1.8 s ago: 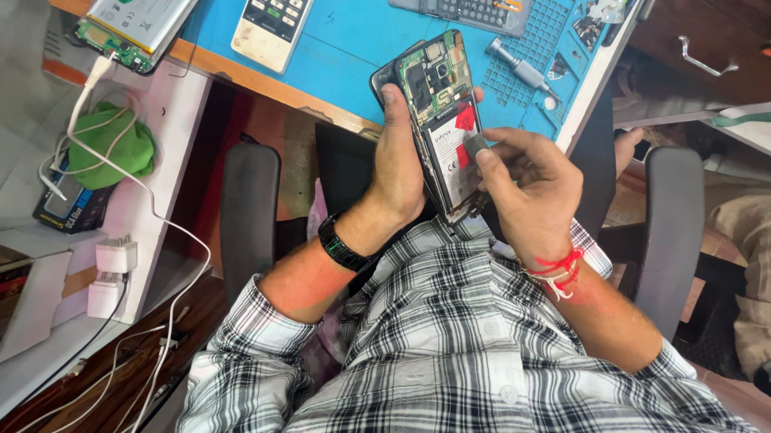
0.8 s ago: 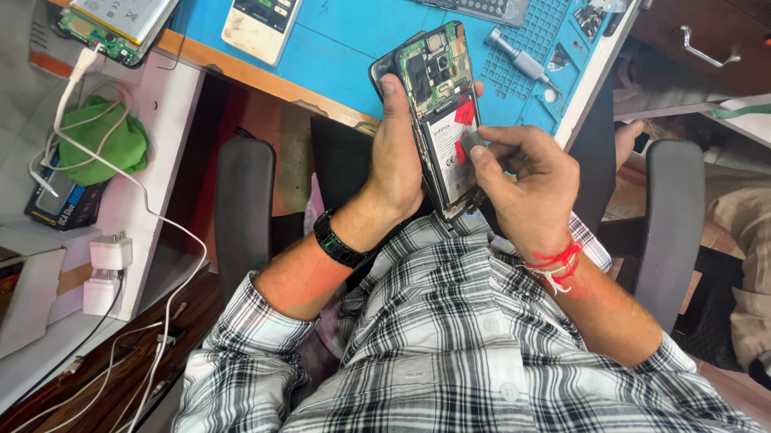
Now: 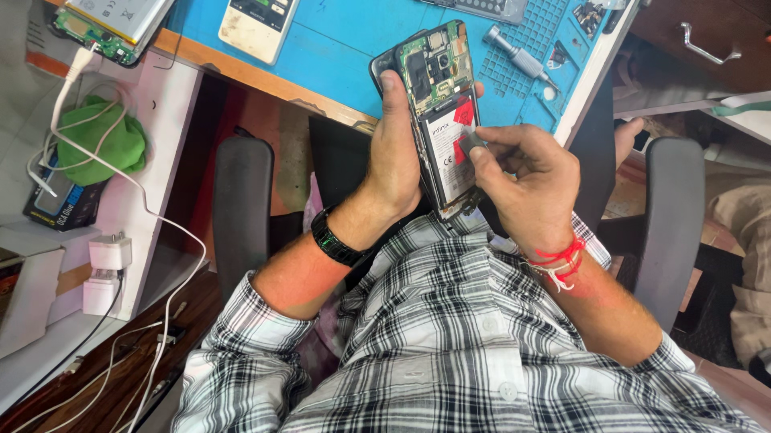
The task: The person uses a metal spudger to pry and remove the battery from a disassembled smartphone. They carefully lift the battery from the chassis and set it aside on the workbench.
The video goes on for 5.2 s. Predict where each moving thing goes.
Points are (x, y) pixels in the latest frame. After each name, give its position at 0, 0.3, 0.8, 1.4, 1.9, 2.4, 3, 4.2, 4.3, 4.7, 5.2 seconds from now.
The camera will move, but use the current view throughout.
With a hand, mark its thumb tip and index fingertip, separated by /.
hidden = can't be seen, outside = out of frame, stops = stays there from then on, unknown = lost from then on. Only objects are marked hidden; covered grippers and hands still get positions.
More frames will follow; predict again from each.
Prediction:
small flat metal pry tool: (470, 141) (471, 142) (471, 143) (473, 145) (473, 148) (474, 148) (474, 149) (476, 155) (476, 155) (477, 158) (479, 160)
left hand: (383, 77)/(462, 71) (385, 75)/(463, 69) (382, 71)/(464, 69) (386, 68)/(466, 66) stops
right hand: (476, 152)/(483, 134) (477, 153)/(484, 136) (479, 152)/(481, 133) (480, 152)/(479, 135) (481, 156)/(478, 137) (484, 160)/(480, 140) (488, 161)/(484, 142) (485, 164)/(487, 145) (484, 164)/(486, 147) (486, 163)/(488, 143) (490, 159)/(491, 147)

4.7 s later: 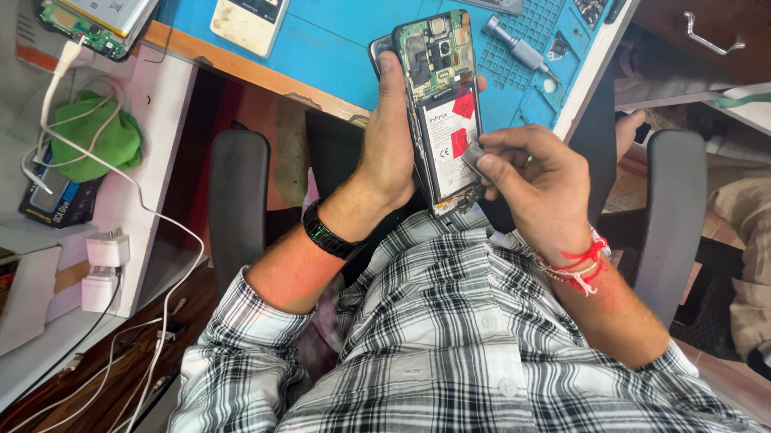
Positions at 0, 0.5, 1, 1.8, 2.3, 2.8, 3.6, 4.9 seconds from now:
right hand: (483, 160)/(486, 140) (488, 156)/(489, 144) (478, 167)/(487, 137) (471, 155)/(478, 151) (473, 151)/(481, 149) (466, 154)/(474, 139) (475, 148)/(486, 147) (488, 146)/(493, 146)

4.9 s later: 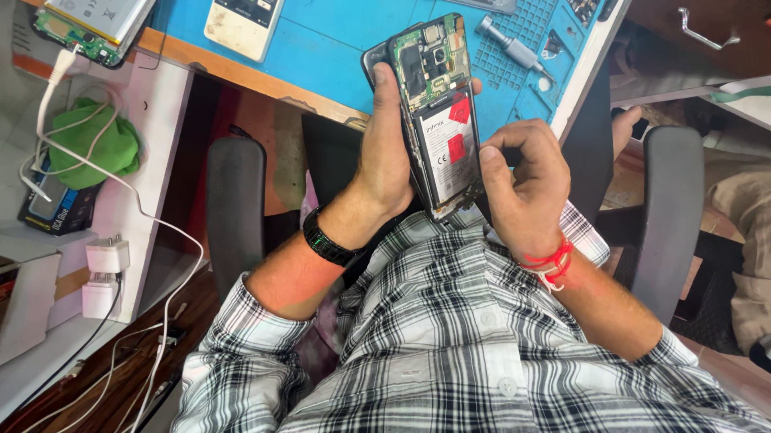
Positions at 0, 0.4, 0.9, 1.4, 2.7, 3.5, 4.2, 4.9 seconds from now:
opened smartphone with exposed battery and loose panel: (437, 114) (439, 117) (426, 118) stops
small flat metal pry tool: hidden hidden (500, 114) (469, 108) (466, 109) (466, 109) (465, 112) (464, 116)
left hand: (372, 68)/(456, 64) (376, 73)/(459, 66) (348, 95)/(433, 67) (344, 111)/(430, 77) (347, 108)/(433, 79) (350, 106)/(436, 79) stops
right hand: (487, 148)/(492, 148) (498, 142)/(510, 101) (498, 124)/(510, 108) (476, 118)/(487, 97) (471, 116)/(480, 100) (471, 117)/(481, 101) (469, 121)/(481, 106) (469, 125)/(482, 108)

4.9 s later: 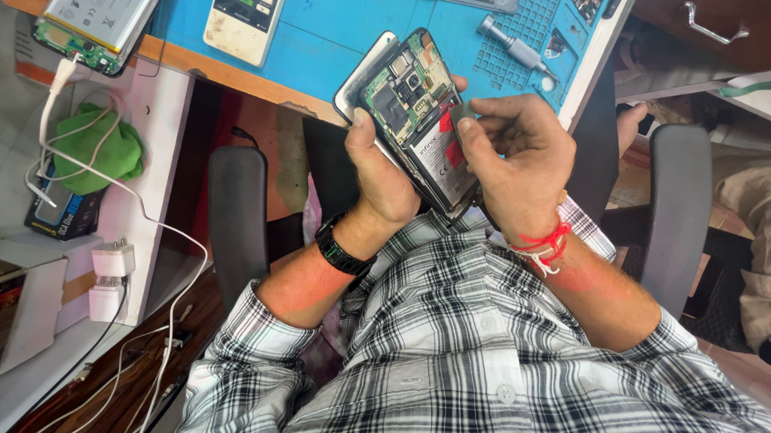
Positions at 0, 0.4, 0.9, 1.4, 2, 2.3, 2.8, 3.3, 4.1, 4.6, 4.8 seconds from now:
right hand: (466, 124)/(479, 107) (466, 124)/(480, 109) (464, 128)/(477, 113) (464, 131)/(475, 116) (464, 134)/(475, 119) (465, 132)/(475, 114) (462, 134)/(472, 118) (462, 135)/(473, 119) (461, 136)/(462, 129) (462, 138)/(469, 130) (466, 134)/(473, 129)

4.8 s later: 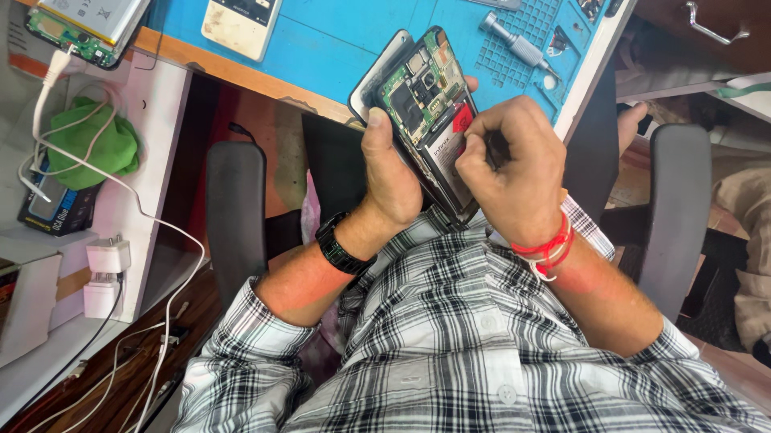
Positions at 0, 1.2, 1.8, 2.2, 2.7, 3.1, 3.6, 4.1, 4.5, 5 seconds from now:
opened smartphone with exposed battery and loose panel: (432, 120) (434, 120) (432, 122) (425, 122) (424, 123) (413, 119) stops
small green circuit board: hidden hidden (482, 189) (483, 194) (483, 195) (479, 186) (480, 185) (481, 191) (486, 202) (469, 228)
left hand: (362, 109)/(444, 77) (363, 101)/(448, 79) (361, 100)/(444, 77) (352, 92)/(435, 64) (349, 87)/(432, 60) (334, 81)/(413, 55) (335, 83)/(413, 55) (332, 85)/(411, 55) (331, 82)/(410, 51) (331, 82)/(424, 52)
right hand: (472, 136)/(479, 131) (484, 133)/(487, 133) (513, 125)/(510, 124) (505, 131)/(503, 127) (500, 130)/(496, 125) (565, 119)/(551, 101) (458, 222)/(486, 159) (466, 221)/(491, 168) (467, 221)/(502, 180) (452, 238)/(481, 242)

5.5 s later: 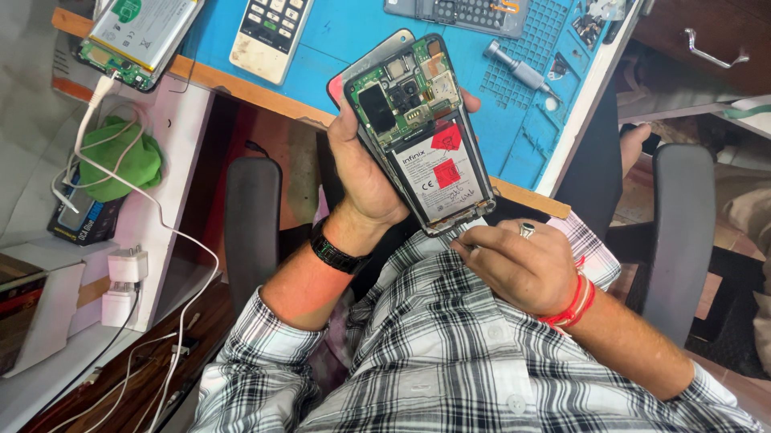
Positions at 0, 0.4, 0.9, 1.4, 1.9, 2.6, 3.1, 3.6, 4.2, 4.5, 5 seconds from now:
small green circuit board: (465, 238) (461, 244) (463, 242) (465, 234) (463, 229) (468, 228) (486, 224) (535, 206) (552, 163) hidden hidden
left hand: (332, 99)/(437, 70) (330, 99)/(435, 68) (341, 93)/(442, 76) (341, 91)/(439, 75) (341, 89)/(437, 71) (340, 86)/(432, 69) (345, 88)/(429, 65) (345, 86)/(431, 61) (371, 75)/(451, 74) (368, 72)/(449, 67) (352, 71)/(443, 60)
right hand: (454, 250)/(476, 256) (455, 263)/(464, 257) (449, 265)/(473, 245) (447, 256)/(482, 213) (447, 256)/(473, 202) (450, 258)/(483, 202) (474, 243)/(500, 202) (516, 213)/(541, 180) (575, 153)/(586, 145) (618, 131)/(630, 121) outside

